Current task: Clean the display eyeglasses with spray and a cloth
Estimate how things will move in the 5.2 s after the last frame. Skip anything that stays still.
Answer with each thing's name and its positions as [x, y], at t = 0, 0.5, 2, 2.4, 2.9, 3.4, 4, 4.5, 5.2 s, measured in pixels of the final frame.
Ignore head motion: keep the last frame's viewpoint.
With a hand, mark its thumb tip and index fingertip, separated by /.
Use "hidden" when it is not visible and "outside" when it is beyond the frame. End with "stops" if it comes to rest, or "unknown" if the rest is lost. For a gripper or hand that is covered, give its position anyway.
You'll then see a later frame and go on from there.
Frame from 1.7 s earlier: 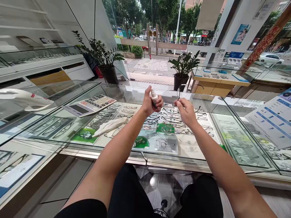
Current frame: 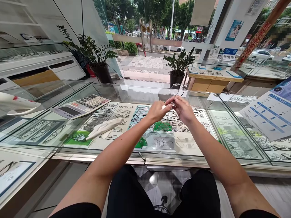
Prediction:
thin-framed round eyeglasses: [175, 96] [166, 100] [169, 102] [169, 102] [169, 103] [168, 104] [174, 99] [181, 93] [174, 96]
small spray bottle: [163, 108] [155, 102] [131, 97] stops
beige cleaning cloth: [105, 128] [105, 128] [105, 128] [105, 128] [102, 133] [91, 127] [144, 101] [168, 106] [162, 108]
left hand: [174, 103]/[161, 113] [164, 93]/[157, 108] [117, 101]/[116, 95] [99, 135]/[101, 131] [114, 131]/[115, 124] [102, 114]/[102, 116] [147, 85]/[145, 91] [167, 89]/[165, 98] [164, 86]/[163, 94]
right hand: [174, 97]/[171, 102] [168, 103]/[166, 109] [169, 104]/[169, 108] [169, 105]/[169, 109] [169, 106]/[169, 110] [168, 106]/[169, 110] [173, 100]/[172, 104] [182, 94]/[178, 99] [172, 102]/[168, 104]

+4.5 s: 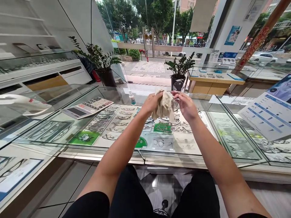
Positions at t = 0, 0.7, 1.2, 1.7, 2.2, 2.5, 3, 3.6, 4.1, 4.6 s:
thin-framed round eyeglasses: [176, 94] [170, 97] [172, 97] [172, 94] [174, 92] [174, 93] [175, 93] [175, 93] [174, 94] [172, 95]
beige cleaning cloth: [164, 106] [158, 108] [157, 107] [163, 106] [167, 107] [166, 111] [167, 113] [167, 111] [172, 112] [172, 112]
left hand: [164, 91]/[163, 99] [162, 88]/[161, 96] [158, 88]/[155, 97] [164, 93]/[158, 98] [171, 101]/[164, 105] [171, 100]/[166, 107] [174, 102]/[170, 103] [175, 104]/[171, 105] [177, 108]/[175, 108] [178, 106]/[175, 105]
right hand: [177, 95]/[175, 100] [168, 102]/[166, 104] [172, 100]/[169, 102] [171, 99]/[168, 102] [174, 97]/[170, 99] [174, 97]/[171, 99] [175, 97]/[171, 99] [174, 98]/[172, 99] [174, 98]/[171, 99] [172, 99]/[173, 101]

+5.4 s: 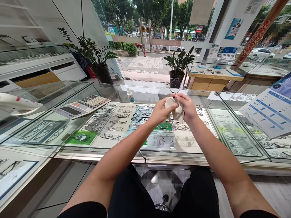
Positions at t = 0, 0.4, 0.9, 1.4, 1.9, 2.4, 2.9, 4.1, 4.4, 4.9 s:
thin-framed round eyeglasses: [174, 92] [173, 92] [174, 93] [176, 92] [175, 92] [177, 93] [175, 92] [169, 98] stops
beige cleaning cloth: [174, 108] [171, 111] [175, 111] [174, 108] [173, 110] [178, 111] [173, 111] [165, 102] stops
left hand: [181, 105]/[176, 104] [176, 100]/[174, 97] [174, 98]/[176, 102] [182, 107]/[178, 103] [177, 99]/[176, 100] [181, 105]/[180, 107] [180, 102]/[177, 101] [166, 91]/[168, 98] [169, 95]/[169, 95] [172, 98]/[170, 95]
right hand: [174, 96]/[174, 97] [174, 95]/[172, 97] [175, 95]/[175, 97] [177, 94]/[176, 96] [175, 95]/[174, 98] [179, 94]/[180, 98] [175, 96]/[177, 99] [170, 101]/[171, 104] stops

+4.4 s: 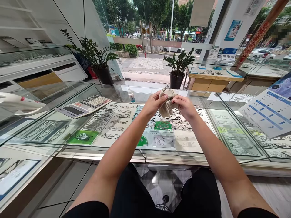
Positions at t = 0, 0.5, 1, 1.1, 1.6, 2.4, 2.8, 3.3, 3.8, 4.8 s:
left hand: [170, 95]/[169, 95] [172, 98]/[171, 95] [173, 100]/[170, 97] [173, 99]/[169, 97] [167, 91]/[168, 99] [172, 100]/[170, 99] [168, 92]/[167, 101] [172, 98]/[168, 99] [171, 98]/[169, 94] [174, 99]/[170, 97]
right hand: [172, 99]/[172, 102] [171, 101]/[170, 103] [170, 102]/[169, 105] [169, 103]/[168, 106] [167, 103]/[167, 107] [169, 102]/[171, 106] [166, 104]/[167, 108] [168, 102]/[169, 108] [170, 100]/[171, 105] [172, 102]/[172, 106]

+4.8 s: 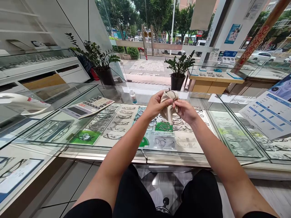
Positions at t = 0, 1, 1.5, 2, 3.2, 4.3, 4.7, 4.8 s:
thin-framed round eyeglasses: [173, 99] [171, 99] [175, 98] [178, 95] [179, 94] [167, 46] [172, 52] [173, 52]
beige cleaning cloth: [168, 106] [167, 104] [168, 104] [120, 112] [102, 131] stops
left hand: [176, 100]/[172, 98] [176, 100]/[170, 97] [164, 87]/[165, 95] [117, 98]/[121, 102] [175, 91]/[187, 73] [160, 59]/[152, 35] [168, 57]/[157, 37] [169, 57]/[158, 40]
right hand: [173, 103]/[173, 107] [171, 104]/[171, 108] [179, 99]/[178, 102] [185, 94]/[183, 98] [186, 94]/[185, 98] [187, 63]/[187, 44] [186, 64]/[195, 42] [189, 61]/[196, 43]

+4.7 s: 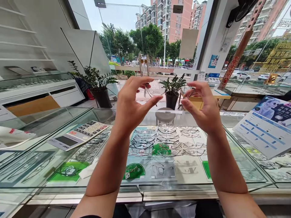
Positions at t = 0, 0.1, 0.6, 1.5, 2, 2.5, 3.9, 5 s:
thin-framed round eyeglasses: [168, 92] [169, 91] [173, 88] [172, 89] [171, 88] [171, 88] [172, 88] [170, 86]

